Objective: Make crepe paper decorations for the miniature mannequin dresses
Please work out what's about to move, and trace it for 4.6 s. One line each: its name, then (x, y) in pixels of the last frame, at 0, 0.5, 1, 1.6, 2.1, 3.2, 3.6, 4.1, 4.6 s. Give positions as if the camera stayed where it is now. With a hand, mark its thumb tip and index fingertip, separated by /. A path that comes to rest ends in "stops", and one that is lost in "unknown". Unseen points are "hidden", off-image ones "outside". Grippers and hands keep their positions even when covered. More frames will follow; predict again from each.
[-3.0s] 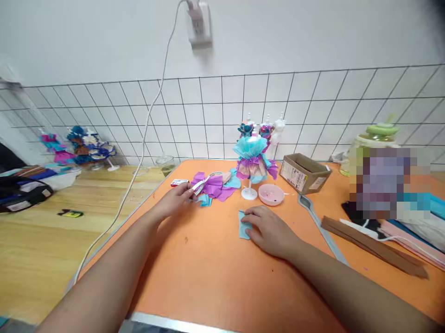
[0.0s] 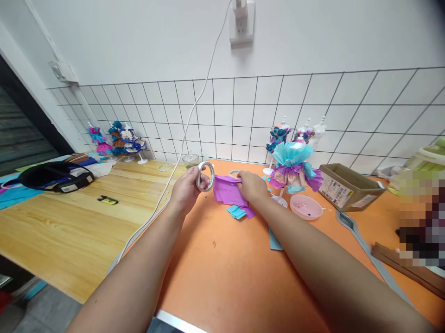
white tape roll: (205, 177) (209, 177) (232, 192) (294, 237) (289, 245) (279, 242) (275, 239) (280, 247) (232, 188)
white tape roll with loose end: (236, 176) (239, 196) (242, 193) (245, 189) stops
purple crepe paper strips: (229, 191) (224, 209) (233, 200) stops
short white tape strip: hidden hidden hidden hidden hidden hidden (281, 251) (288, 264) (304, 266)
left hand: (200, 167)/(206, 170) (205, 169)/(207, 175) (226, 187)/(228, 191) (276, 239)/(278, 237) (281, 238)/(272, 247) (272, 250)/(268, 255) (277, 246)/(269, 249) (279, 246)/(276, 257) (223, 185)/(222, 192)
right hand: (240, 183)/(238, 178) (241, 212)/(233, 206) (262, 221)/(248, 204) (300, 226)/(293, 219) (300, 235)/(290, 227) (291, 249)/(283, 248) (295, 250)/(282, 252) (296, 255)/(289, 266) (308, 267)/(295, 269)

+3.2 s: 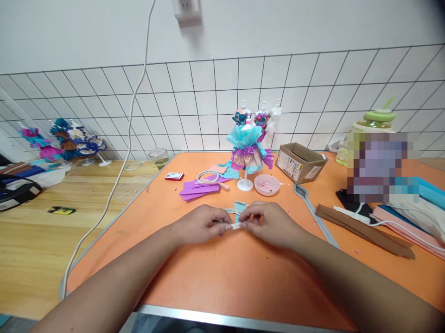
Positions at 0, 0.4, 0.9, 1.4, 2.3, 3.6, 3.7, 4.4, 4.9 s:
white tape roll: (230, 219) (227, 217) (227, 222) (186, 177) hidden (157, 199) stops
short white tape strip: hidden (238, 228) (239, 236) (242, 234) (241, 206) (227, 210) (227, 210) (222, 202) (214, 205)
left hand: (229, 228)/(228, 233) (234, 223)/(229, 228) (232, 223)/(233, 233) (180, 176)/(183, 183) (163, 182)/(160, 181) (224, 202)/(229, 209) (223, 203)/(228, 210) (215, 204)/(214, 214) (214, 201)/(209, 214)
right hand: (246, 223)/(240, 224) (249, 224)/(239, 228) (246, 228)/(241, 238) (246, 234)/(234, 238) (255, 217)/(236, 197) (232, 228)/(224, 203) (232, 228)/(224, 203) (240, 213)/(230, 194) (244, 208)/(238, 187)

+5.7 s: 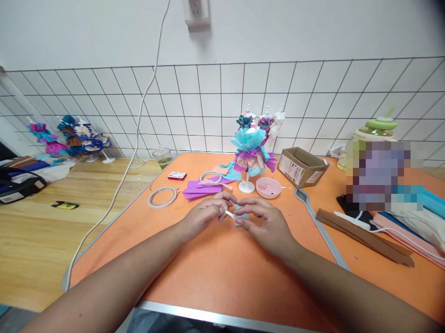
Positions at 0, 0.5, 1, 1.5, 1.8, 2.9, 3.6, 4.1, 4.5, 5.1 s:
short white tape strip: (229, 214) (239, 215) (236, 216) (237, 223) (236, 224) (241, 224) (241, 226) hidden hidden hidden
left hand: (226, 210)/(220, 222) (242, 223)/(241, 220) (232, 219)/(232, 225) (235, 218)/(238, 218) (238, 216)/(234, 220) (234, 203)/(236, 223) (237, 227)/(238, 227) (233, 222)/(229, 224) (233, 217)/(231, 219) (236, 218)/(233, 222)
right hand: (237, 219)/(235, 217) (243, 213)/(240, 214) (243, 216)/(241, 219) (246, 221)/(244, 225) (245, 222)/(244, 226) (251, 217)/(244, 220) (248, 216)/(251, 225) (247, 220)/(239, 213) (250, 221)/(246, 217) (249, 219)/(243, 189)

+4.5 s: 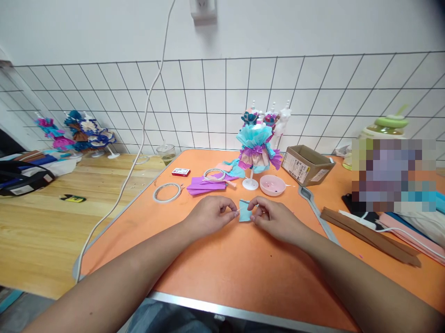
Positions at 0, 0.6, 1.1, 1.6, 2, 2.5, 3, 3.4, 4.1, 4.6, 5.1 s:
small light blue crepe paper piece: (245, 211) (245, 211) (245, 211) (245, 211) (245, 211) (246, 207) (245, 207) (245, 206) (245, 201) stops
left hand: (237, 213)/(235, 214) (240, 214)/(237, 218) (239, 213)/(240, 206) (235, 213)/(238, 213) (237, 216)/(239, 216) (237, 216)/(239, 216) (238, 217)/(240, 217) (237, 217)/(239, 218) (257, 227)/(255, 220) (260, 225)/(256, 219) (262, 225)/(257, 219)
right hand: (254, 217)/(250, 213) (253, 215)/(248, 185) (265, 206)/(256, 193) (265, 205)/(262, 208) (267, 212)/(261, 212) (266, 207)/(264, 207) (267, 202)/(264, 204) (270, 202)/(265, 207) (270, 205)/(263, 208) stops

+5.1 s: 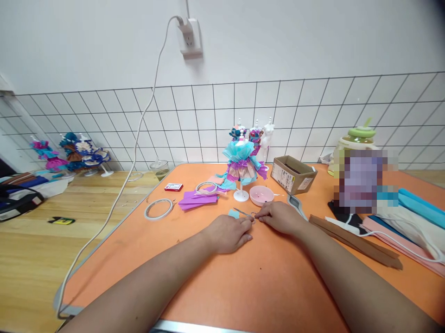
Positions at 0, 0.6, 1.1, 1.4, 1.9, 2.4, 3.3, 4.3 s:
small light blue crepe paper piece: (234, 215) (234, 215) (235, 219) (236, 222) (237, 226) (239, 229) (238, 224) (238, 222)
left hand: (252, 238)/(248, 232) (251, 239)/(251, 232) (238, 213)/(245, 212) (235, 206)/(245, 211) (231, 238)/(233, 226) (235, 235)/(232, 236) (233, 240)/(229, 233) (239, 237)/(239, 240)
right hand: (261, 218)/(255, 219) (264, 214)/(258, 217) (237, 231)/(232, 227) (240, 227)/(235, 233) (304, 170)/(300, 164) (299, 171)/(293, 165) (248, 230)/(242, 233) (246, 235)/(249, 241)

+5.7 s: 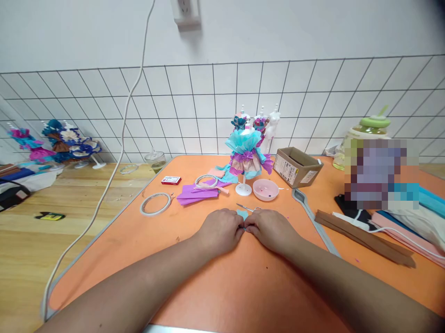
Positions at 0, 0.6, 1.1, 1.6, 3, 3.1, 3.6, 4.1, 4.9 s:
small light blue crepe paper piece: (243, 217) (243, 218) (243, 219) (243, 221) (245, 226) (245, 226) (245, 226) (242, 226) (238, 206)
left hand: (241, 228)/(241, 231) (240, 227)/(241, 230) (239, 226)/(240, 232) (239, 228)/(238, 232) (240, 226)/(241, 230) (240, 227)/(240, 231) (239, 226)/(241, 229) (245, 230)/(245, 225) (234, 210)/(235, 212)
right hand: (252, 227)/(249, 233) (251, 225)/(250, 233) (250, 225)/(249, 233) (251, 225)/(248, 231) (253, 224)/(248, 228) (254, 225)/(250, 231) (252, 225)/(246, 226) (250, 225)/(251, 228) (271, 204)/(269, 209)

